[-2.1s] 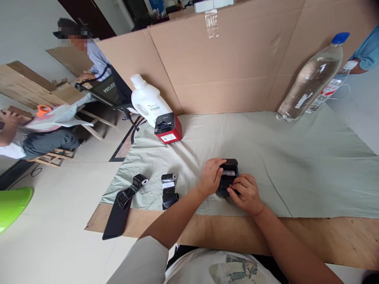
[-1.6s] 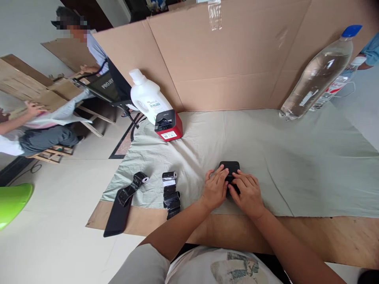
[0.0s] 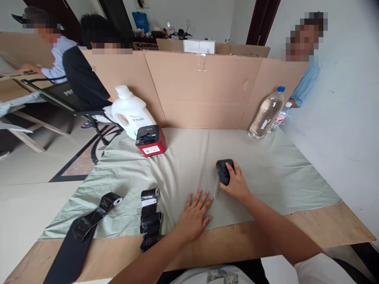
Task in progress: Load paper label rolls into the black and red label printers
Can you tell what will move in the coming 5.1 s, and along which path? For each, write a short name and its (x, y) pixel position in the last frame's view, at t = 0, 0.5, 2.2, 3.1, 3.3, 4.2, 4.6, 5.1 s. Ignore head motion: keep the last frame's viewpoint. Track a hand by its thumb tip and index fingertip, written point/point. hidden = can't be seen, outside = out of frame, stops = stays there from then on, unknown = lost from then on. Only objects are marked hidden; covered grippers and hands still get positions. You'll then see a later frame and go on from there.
black label printer: (224, 170) (255, 143) (258, 147) stops
red and black label printer: (150, 140) (150, 140) (209, 179) stops
black and white streaked label roll: hidden hidden hidden hidden hidden (212, 177) (214, 175) (146, 202)
right hand: (222, 181)/(227, 163) (251, 150)/(259, 140) (222, 211)/(226, 190) (211, 200)/(209, 197) (210, 201)/(209, 197) (223, 199)/(224, 180) (220, 200)/(221, 181) (219, 198)/(220, 181)

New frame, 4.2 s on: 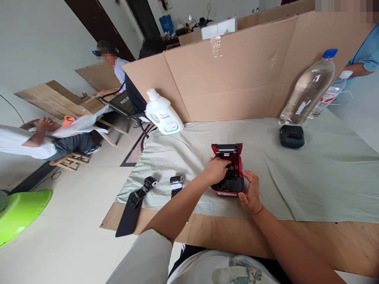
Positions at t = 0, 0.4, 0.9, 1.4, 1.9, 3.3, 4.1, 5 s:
black label roll with white band: (176, 182) (176, 182) (176, 182) (176, 182) (192, 200) (227, 172) hidden hidden
black and white streaked label roll: (229, 169) (231, 167) (171, 186) (160, 199) stops
left hand: (227, 169)/(233, 166) (230, 172)/(234, 167) (172, 179)/(177, 173) (172, 184)/(177, 175) (192, 200)/(205, 186) (216, 170)/(219, 155) (217, 186)/(219, 177) (209, 169)/(210, 161)
right hand: (240, 193)/(242, 173) (237, 193)/(239, 174) (236, 191)/(238, 174) (235, 191)/(237, 174) (234, 190)/(238, 174) (228, 192)/(235, 179) (226, 192)/(235, 173) (245, 186)/(243, 167)

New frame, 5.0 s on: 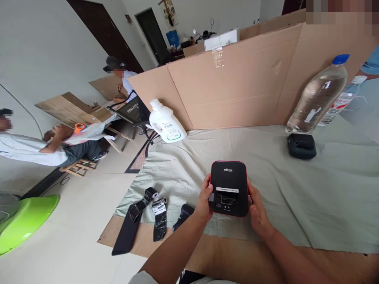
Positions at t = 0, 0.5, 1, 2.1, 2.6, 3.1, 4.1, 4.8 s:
black label printer: (301, 146) (301, 146) (301, 146) (245, 184) (240, 197) stops
red and black label printer: (229, 188) (186, 146) (180, 143) stops
left hand: (211, 184)/(213, 174) (176, 142)/(178, 142) (168, 141)/(168, 139) (235, 201)/(236, 187) (229, 196)/(230, 182) (233, 193)/(233, 179) (231, 193)/(238, 184) (237, 187)/(244, 183)
right hand: (252, 205)/(248, 182) (234, 209)/(235, 189) (228, 214)/(225, 200) (246, 196)/(248, 177) (243, 203)/(243, 196) (242, 200)/(252, 181) (256, 189)/(247, 189) (252, 191)/(249, 184)

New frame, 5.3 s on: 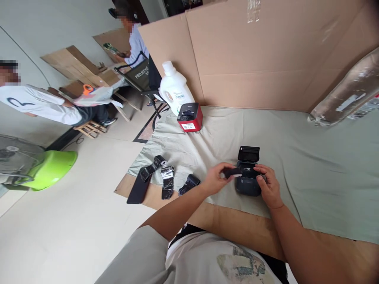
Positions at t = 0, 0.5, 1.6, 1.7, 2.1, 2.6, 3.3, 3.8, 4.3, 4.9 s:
black label printer: (248, 175) (248, 175) (248, 173) (248, 173) (247, 174) (248, 173) (249, 177) (248, 177) (245, 175) (312, 135)
small dark label roll: (190, 183) (190, 183) (251, 170) (250, 170) (250, 172) (248, 170) hidden hidden hidden hidden
thin white label roll with short black tail: (233, 172) (175, 181) stops
left hand: (233, 176)/(233, 168) (171, 184)/(180, 181) (247, 170)/(251, 165) (246, 171)/(251, 166) (247, 171)/(252, 167) (240, 157)/(239, 150) (248, 169)/(249, 161) (244, 170)/(244, 156) (233, 168)/(234, 158) (247, 203)/(257, 190)
right hand: (258, 176)/(254, 170) (257, 173)/(254, 170) (252, 178)/(259, 161) (251, 179)/(257, 162) (249, 178)/(254, 163) (261, 171)/(260, 164) (262, 173)/(261, 166) (254, 174)/(255, 165) (236, 187)/(248, 166) (301, 140)/(317, 130)

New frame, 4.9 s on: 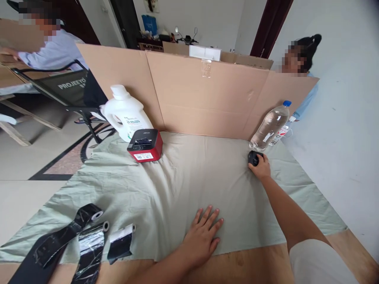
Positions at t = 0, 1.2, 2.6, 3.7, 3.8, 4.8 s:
red and black label printer: (145, 145) (174, 151) (211, 202) (212, 198) (213, 198) (215, 195)
black label roll with white band: hidden hidden hidden (211, 197) (212, 197) (191, 207)
left hand: (217, 239)/(224, 220) (162, 156)/(161, 151) (196, 206)/(197, 186) (198, 196)/(201, 185) (202, 189)/(206, 185) (191, 207)/(194, 193)

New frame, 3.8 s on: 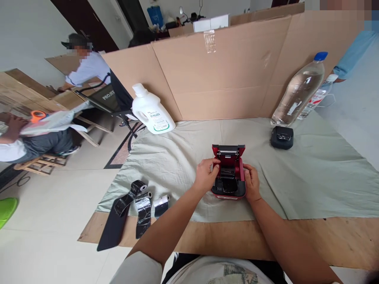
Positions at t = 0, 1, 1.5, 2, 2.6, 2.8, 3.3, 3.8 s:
black label roll with long tail: (135, 189) (135, 189) (137, 190) (138, 192) (218, 180) (226, 172) stops
black label roll with white band: (227, 174) (207, 180) (154, 186) (152, 180) stops
left hand: (218, 166)/(221, 163) (207, 180)/(210, 169) (155, 183)/(160, 174) (132, 194)/(143, 185) (218, 186)/(225, 175) (225, 175)/(230, 169) (227, 167)/(231, 168) (218, 162)/(219, 148)
right hand: (248, 170)/(242, 167) (245, 170)/(243, 168) (245, 170)/(243, 169) (245, 170)/(244, 168) (249, 175)/(247, 167) (249, 176)/(247, 168) (227, 194)/(227, 181) (225, 197)/(224, 195)

